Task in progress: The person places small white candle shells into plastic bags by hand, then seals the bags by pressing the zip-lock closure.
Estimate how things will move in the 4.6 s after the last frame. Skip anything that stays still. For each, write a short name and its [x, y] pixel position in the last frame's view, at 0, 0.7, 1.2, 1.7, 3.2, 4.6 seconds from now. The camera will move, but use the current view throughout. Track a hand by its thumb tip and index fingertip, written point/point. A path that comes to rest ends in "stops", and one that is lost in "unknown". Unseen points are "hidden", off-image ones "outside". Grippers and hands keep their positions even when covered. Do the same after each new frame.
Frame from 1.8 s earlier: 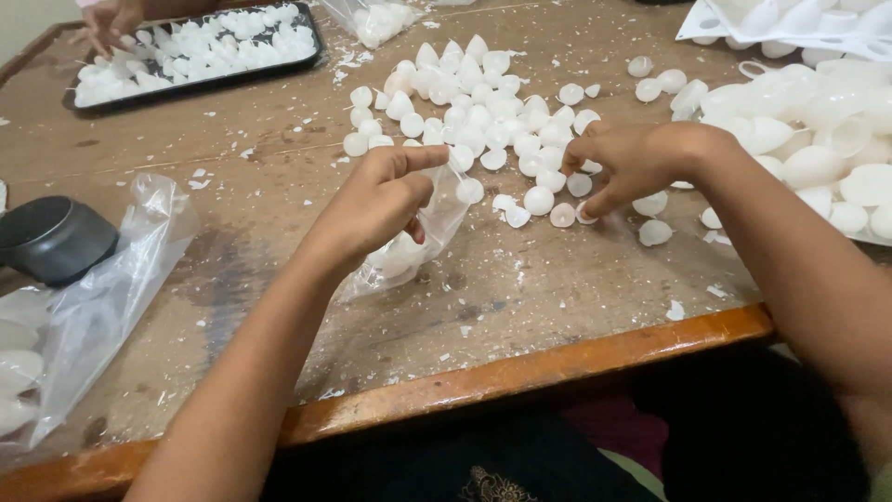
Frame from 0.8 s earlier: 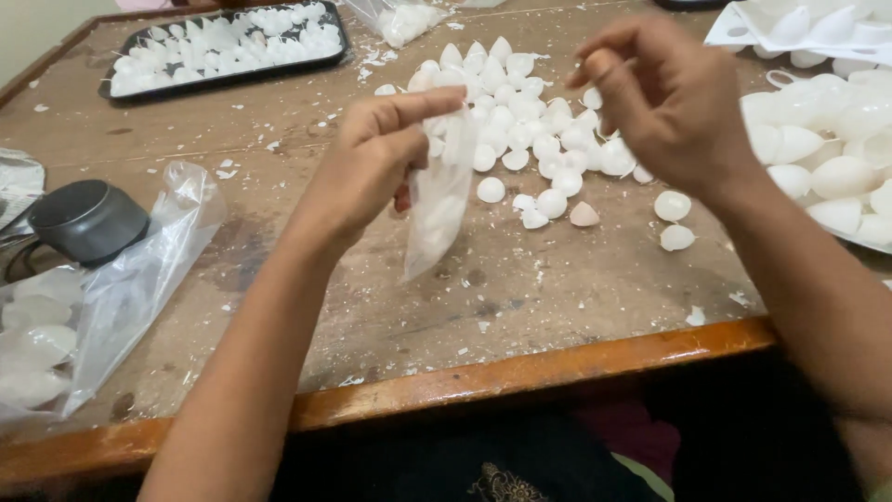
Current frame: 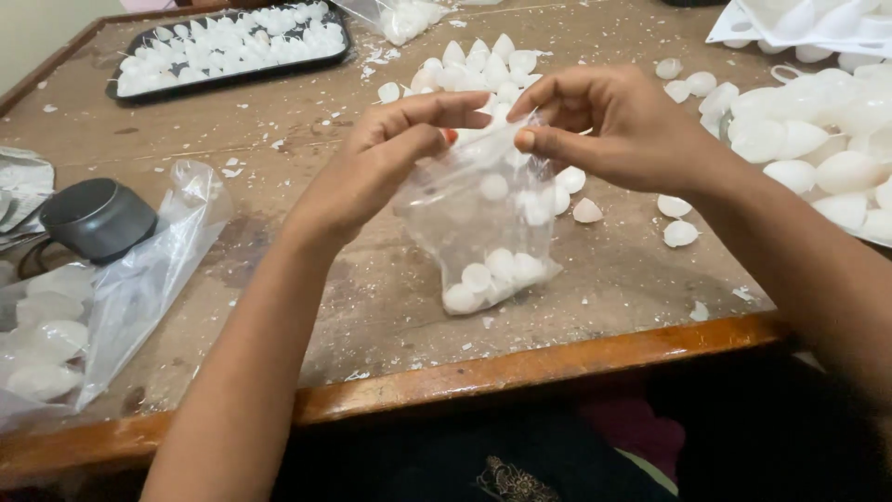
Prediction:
small zip-lock bag of candle shells: [481, 223] [525, 207] [519, 235] stops
left hand: [447, 145]/[487, 110] [452, 152]/[453, 162] [472, 170]/[463, 173] [483, 165]/[469, 175] [484, 177]/[467, 184] [480, 177]/[468, 174]
right hand: [528, 143]/[514, 123] [591, 109]/[595, 131] [497, 180]/[494, 151] [504, 171]/[508, 161] [500, 184]/[506, 168] [501, 185]/[507, 173]

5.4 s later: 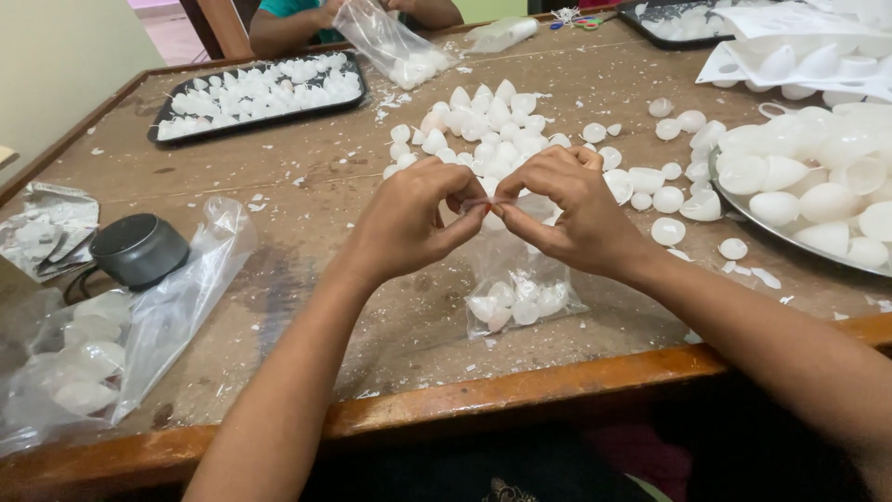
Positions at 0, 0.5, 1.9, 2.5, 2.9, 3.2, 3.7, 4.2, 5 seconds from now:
small zip-lock bag of candle shells: [519, 272] [517, 267] [508, 266] [504, 261] [500, 266] [501, 266] [493, 268] [491, 272] [489, 274]
right hand: [501, 217]/[504, 205] [505, 214]/[506, 200] [503, 207]/[506, 196] [507, 198]/[510, 188] [505, 203]/[510, 194] [503, 204]/[505, 197] [511, 200]/[514, 191] [504, 205]/[508, 198] [505, 206]/[510, 197]

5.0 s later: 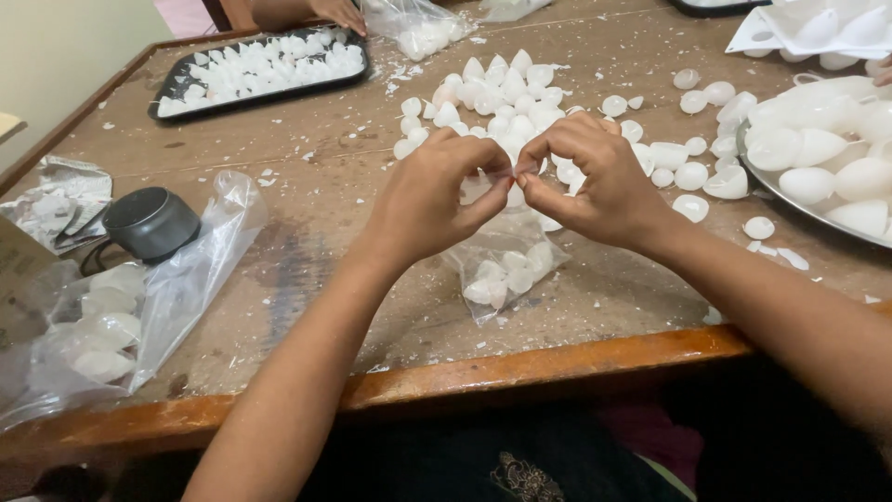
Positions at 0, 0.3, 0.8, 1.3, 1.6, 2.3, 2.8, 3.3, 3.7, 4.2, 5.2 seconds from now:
small zip-lock bag of candle shells: [507, 254] [508, 253] [505, 252] [511, 240] [515, 180] [496, 284] [536, 238] [519, 244] [518, 233] [526, 232] [527, 240]
left hand: [504, 188]/[498, 177] [507, 187]/[501, 181] [511, 187]/[505, 176] [507, 174]/[496, 164] [483, 144]/[476, 145] [502, 224]/[503, 216] [554, 276]/[542, 157] [513, 265]/[492, 197] [513, 270]/[499, 194] [502, 243]/[500, 196] [511, 251]/[499, 221]
right hand: [525, 184]/[531, 175] [526, 185]/[530, 175] [529, 184]/[537, 175] [546, 156]/[550, 156] [566, 130]/[577, 99] [503, 292]/[497, 244] [531, 209]/[514, 201] [505, 267]/[505, 223] [511, 287]/[511, 195] [520, 254]/[519, 197] [530, 252]/[532, 221]

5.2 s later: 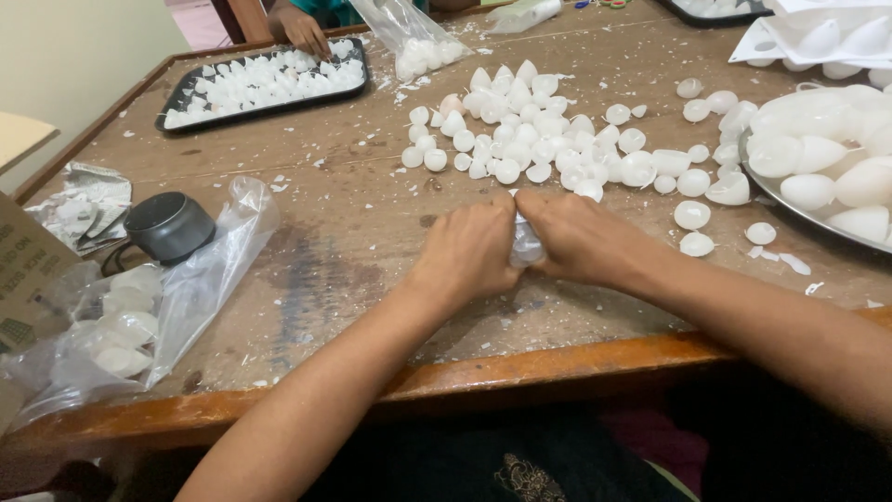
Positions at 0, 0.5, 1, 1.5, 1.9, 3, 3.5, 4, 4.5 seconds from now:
right hand: [527, 255]/[528, 224] [545, 253]/[534, 216] [537, 248]/[532, 223] stops

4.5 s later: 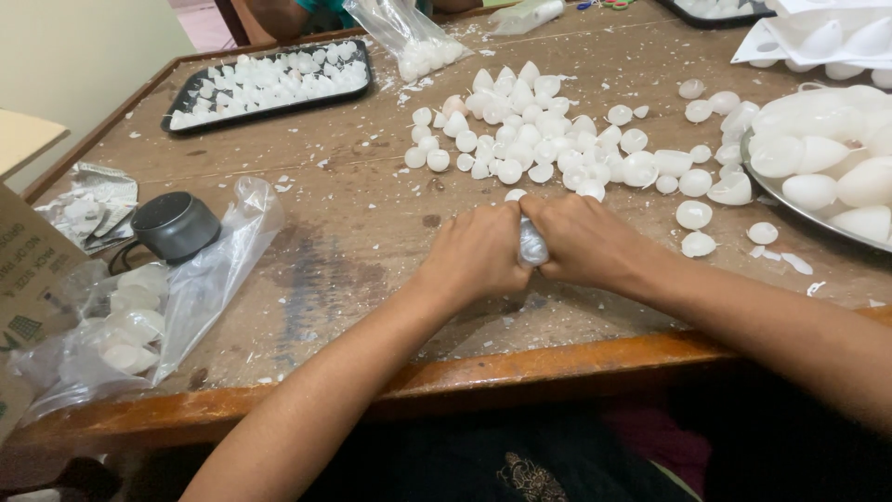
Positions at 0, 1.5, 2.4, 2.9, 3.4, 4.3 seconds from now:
small zip-lock bag of candle shells: [531, 244] [86, 328] stops
large empty zip-lock bag: [213, 278] [213, 278] [213, 278] [213, 278] [213, 278] [453, 208]
left hand: [518, 256]/[506, 232] [169, 314]/[52, 263] [138, 276]/[109, 238] [451, 227]/[438, 203] [294, 239]/[244, 198] [448, 149]/[453, 168]
right hand: [540, 249]/[534, 224] [523, 230]/[522, 170] [566, 184]/[567, 139] [606, 164]/[603, 152] [583, 186]/[590, 177] [501, 246]/[494, 205]

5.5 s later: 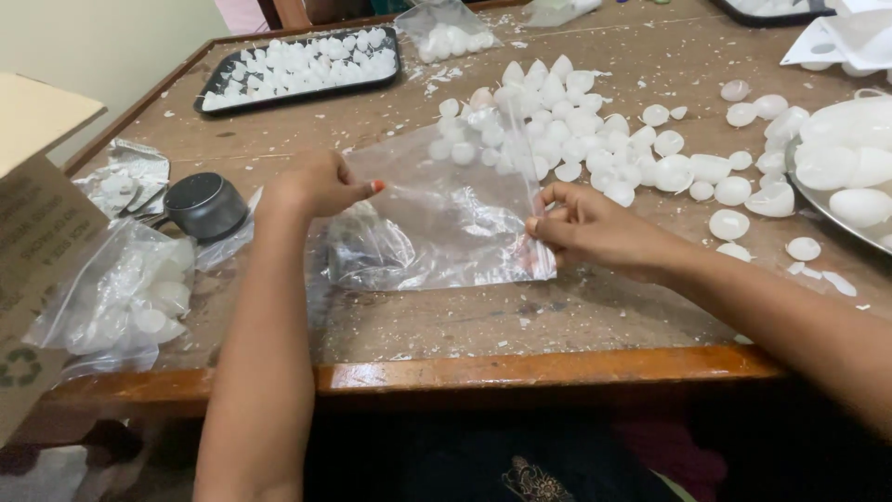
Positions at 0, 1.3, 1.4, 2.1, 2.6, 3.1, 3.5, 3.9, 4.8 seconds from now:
large empty zip-lock bag: [443, 206] [476, 168] [491, 155] [502, 160] [501, 157] [464, 211] [450, 220] [464, 180] [420, 239]
left hand: [377, 170]/[339, 184] [362, 135]/[345, 139] [344, 135]/[326, 141] [386, 173]/[387, 152] [387, 199]/[385, 137] [433, 124]/[406, 112] [545, 235]/[506, 236] [471, 166]/[458, 158] [492, 210]/[507, 190]
right hand: [532, 227]/[533, 227] [566, 161]/[564, 173] [581, 152]/[578, 163] [589, 150]/[586, 158] [591, 146]/[591, 152] [544, 209]/[544, 203] [541, 208]/[550, 197] [540, 215]/[543, 196] [671, 187]/[668, 151]

